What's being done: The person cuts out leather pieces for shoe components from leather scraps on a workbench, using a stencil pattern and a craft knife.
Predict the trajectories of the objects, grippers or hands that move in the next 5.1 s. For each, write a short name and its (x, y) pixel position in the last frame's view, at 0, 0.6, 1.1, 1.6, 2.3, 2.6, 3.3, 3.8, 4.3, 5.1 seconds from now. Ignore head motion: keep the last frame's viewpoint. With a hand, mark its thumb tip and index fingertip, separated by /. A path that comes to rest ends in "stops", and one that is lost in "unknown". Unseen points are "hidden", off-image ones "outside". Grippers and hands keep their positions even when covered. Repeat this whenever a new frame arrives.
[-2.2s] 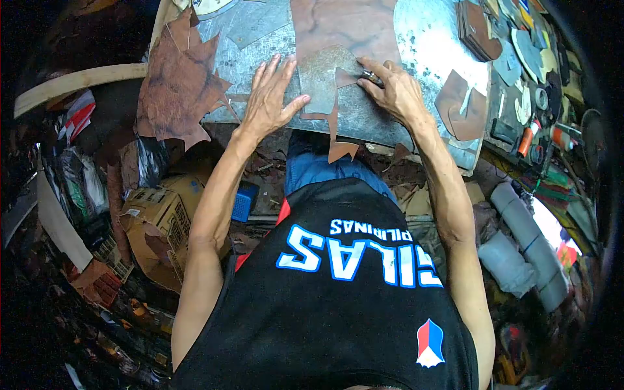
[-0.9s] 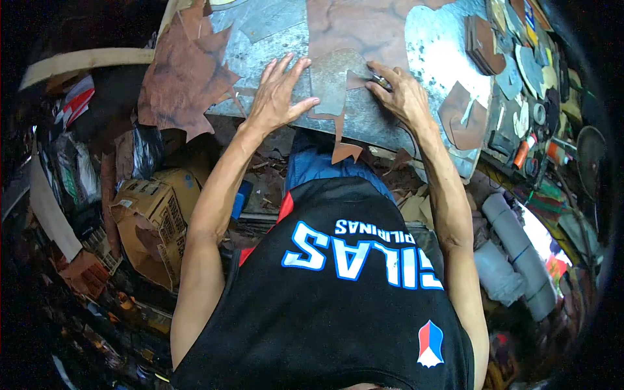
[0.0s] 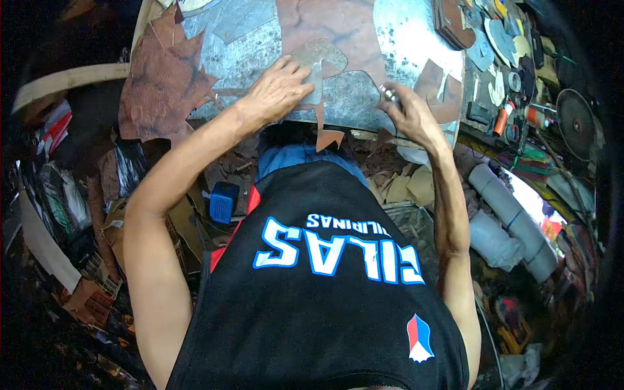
craft knife: (388, 95) (301, 72) (299, 63) (293, 76) (291, 99) (289, 105) (292, 115) (304, 105) (304, 106) (332, 111)
left hand: (295, 93)/(302, 87) (315, 86)/(310, 80) (311, 77)/(309, 71) (303, 82)/(303, 76) (292, 86)/(300, 85) (288, 87)/(299, 85) (295, 94)/(300, 83) (295, 89)/(309, 80) stops
right hand: (386, 103)/(384, 89) (300, 90)/(300, 74) (288, 77)/(288, 61) (291, 88)/(291, 76) (293, 105)/(296, 93) (294, 113)/(297, 101) (296, 123)/(301, 114) (324, 108)/(310, 100) (330, 110)/(309, 100) (345, 115)/(337, 105)

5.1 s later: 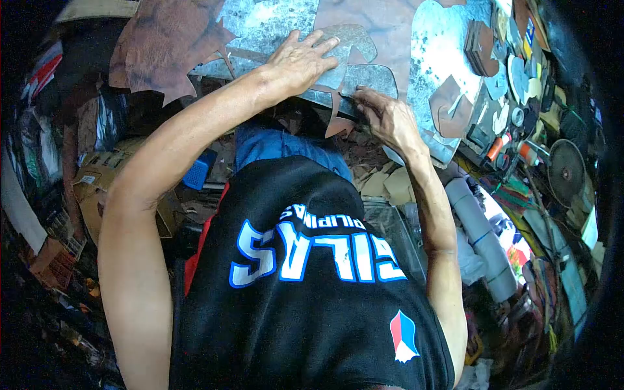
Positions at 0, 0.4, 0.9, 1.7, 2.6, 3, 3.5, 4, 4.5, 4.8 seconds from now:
craft knife: (351, 99) (369, 107) (359, 129) (393, 60) (333, 27) (358, 24) (366, 24) (371, 28) (377, 32) (377, 34)
hook-shaped metal stencil: (343, 43) (353, 44) (347, 53) (347, 41) (334, 44) (342, 38) (348, 38) stops
thin pointed leather offcut: (338, 125) (338, 125) (331, 107) hidden hidden hidden hidden hidden hidden hidden
left hand: (313, 69)/(331, 61) (321, 71)/(337, 62) (313, 69)/(332, 58) (327, 74)/(331, 60) (329, 69)/(330, 62) (327, 67)/(331, 60) (327, 70)/(331, 60) (327, 68)/(331, 59) (334, 68)/(357, 46) (337, 66)/(361, 47)
right hand: (365, 107)/(358, 96) (376, 111)/(373, 98) (343, 130)/(340, 128) (395, 67)/(394, 48) (350, 26)/(340, 21) (374, 26)/(363, 19) (382, 27)/(370, 19) (386, 33)/(379, 26) (386, 38)/(379, 28) (387, 38)/(381, 32)

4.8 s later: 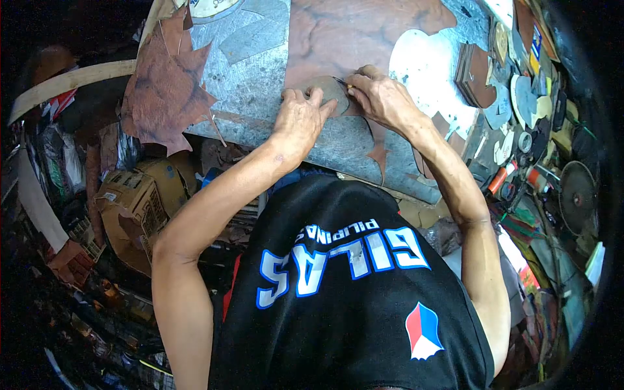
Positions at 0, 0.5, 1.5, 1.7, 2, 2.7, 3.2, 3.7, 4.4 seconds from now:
craft knife: (344, 85) (347, 93) (355, 113) (354, 120) (352, 123) (344, 124) (332, 129) (319, 117) (319, 115)
hook-shaped metal stencil: (322, 88) (322, 87) (328, 89) (329, 91) (331, 93) (332, 95) (333, 95) (325, 92) (323, 91)
left hand: (307, 121)/(332, 98) (308, 120)/(332, 98) (308, 129)/(335, 98) (305, 125)/(336, 99) (310, 120)/(336, 106) (303, 127)/(339, 105) (310, 121)/(337, 106) (300, 118)/(305, 106) (301, 119)/(305, 106)
right hand: (353, 89)/(350, 80) (355, 101)/(353, 91) (361, 123)/(361, 113) (357, 129)/(360, 119) (354, 131)/(359, 122) (344, 129)/(350, 123) (328, 133)/(334, 132) (317, 126)/(325, 117) (319, 123)/(325, 115)

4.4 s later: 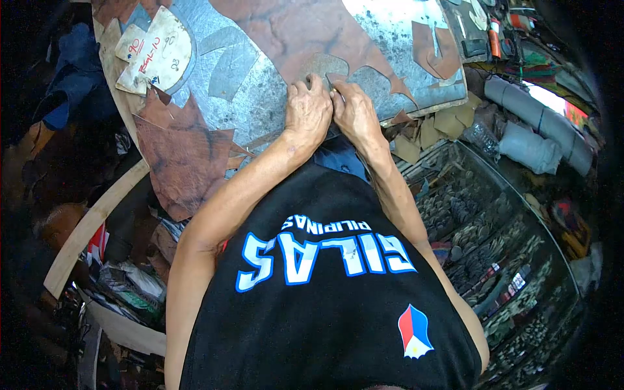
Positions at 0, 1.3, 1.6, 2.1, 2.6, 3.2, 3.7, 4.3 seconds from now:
craft knife: (331, 88) (368, 122) (359, 92) (333, 85) (330, 82) (331, 82) (327, 77) (324, 67)
hook-shaped metal stencil: (319, 68) (321, 69) (317, 70) (307, 76) stops
left hand: (319, 101)/(314, 89) (329, 112)/(315, 89) (334, 106)/(315, 88) stops
right hand: (337, 93)/(336, 85) (369, 126)/(371, 121) (367, 94)/(361, 86) (340, 79)/(330, 80) (334, 77)/(325, 79) (336, 77)/(329, 76) (333, 72)/(324, 73) (329, 63)/(320, 65)

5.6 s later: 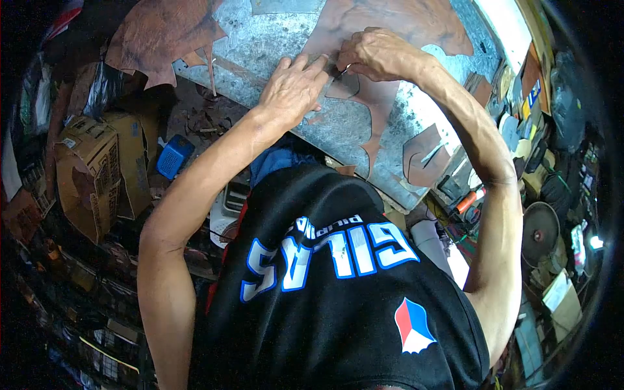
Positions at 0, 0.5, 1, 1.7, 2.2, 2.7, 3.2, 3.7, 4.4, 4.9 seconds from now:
craft knife: (345, 70) (347, 75) (345, 88) (347, 107) (337, 146) (322, 127) (341, 102) (343, 109) (348, 165) (346, 200)
hook-shaped metal stencil: (328, 64) (331, 67) (330, 69) (336, 71) (335, 73) (325, 78) (333, 75) (341, 72) (342, 117) (368, 136)
hook-shaped brown leather piece: hidden hidden hidden hidden hidden hidden hidden hidden (311, 158) (321, 176)
left hand: (315, 105)/(318, 79) (314, 106)/(318, 80) (316, 103)/(332, 81) (314, 107)/(331, 74) (309, 95)/(326, 73) (313, 73)/(324, 57) (320, 116)/(319, 78) (324, 119)/(322, 85) (359, 39)/(375, 17) (363, 133)/(367, 127)
right hand: (351, 70)/(344, 64) (359, 78)/(355, 70) (353, 96)/(356, 94) (353, 121)/(350, 103) (338, 153)/(336, 139) (338, 147)/(331, 135) (338, 112)/(342, 99) (334, 101)/(320, 106) (336, 150)/(330, 150) (340, 184)/(334, 178)

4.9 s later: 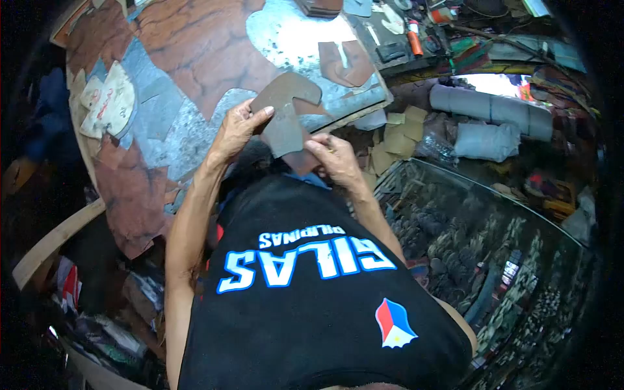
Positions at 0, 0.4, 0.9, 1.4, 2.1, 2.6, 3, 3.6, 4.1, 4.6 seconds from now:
craft knife: (327, 146) (357, 163) (384, 109) (378, 52) (382, 70) (354, 128) (331, 139) (331, 100) (325, 87) (324, 100)
hook-shaped metal stencil: (281, 105) (271, 88) (304, 93) (274, 104) (304, 104) (305, 123) (288, 129) (285, 98) (289, 86) (288, 85)
hook-shaped brown leather piece: (303, 156) (308, 111) (351, 92) (354, 69) stops
angular gray stencil: (159, 107) (159, 107) (159, 107) (159, 107) (159, 107) (159, 107) (159, 107) (159, 107) (155, 99) (155, 86)
left hand: (274, 109)/(277, 103) (262, 93)/(268, 82) (296, 103)/(296, 93) (272, 112)/(266, 100) (293, 111)/(293, 101) (281, 128)/(279, 102) (271, 134)/(270, 120) (179, 114)/(160, 102) (177, 111)/(156, 97) (166, 106)/(160, 87)
right hand: (309, 144)/(305, 146) (345, 159)/(353, 153) (370, 103)/(372, 106) (370, 53)/(364, 44) (368, 65)/(362, 65) (337, 129)/(328, 126) (318, 141)/(314, 138) (315, 100)/(313, 101) (312, 86)/(314, 89) (310, 87)/(310, 90)

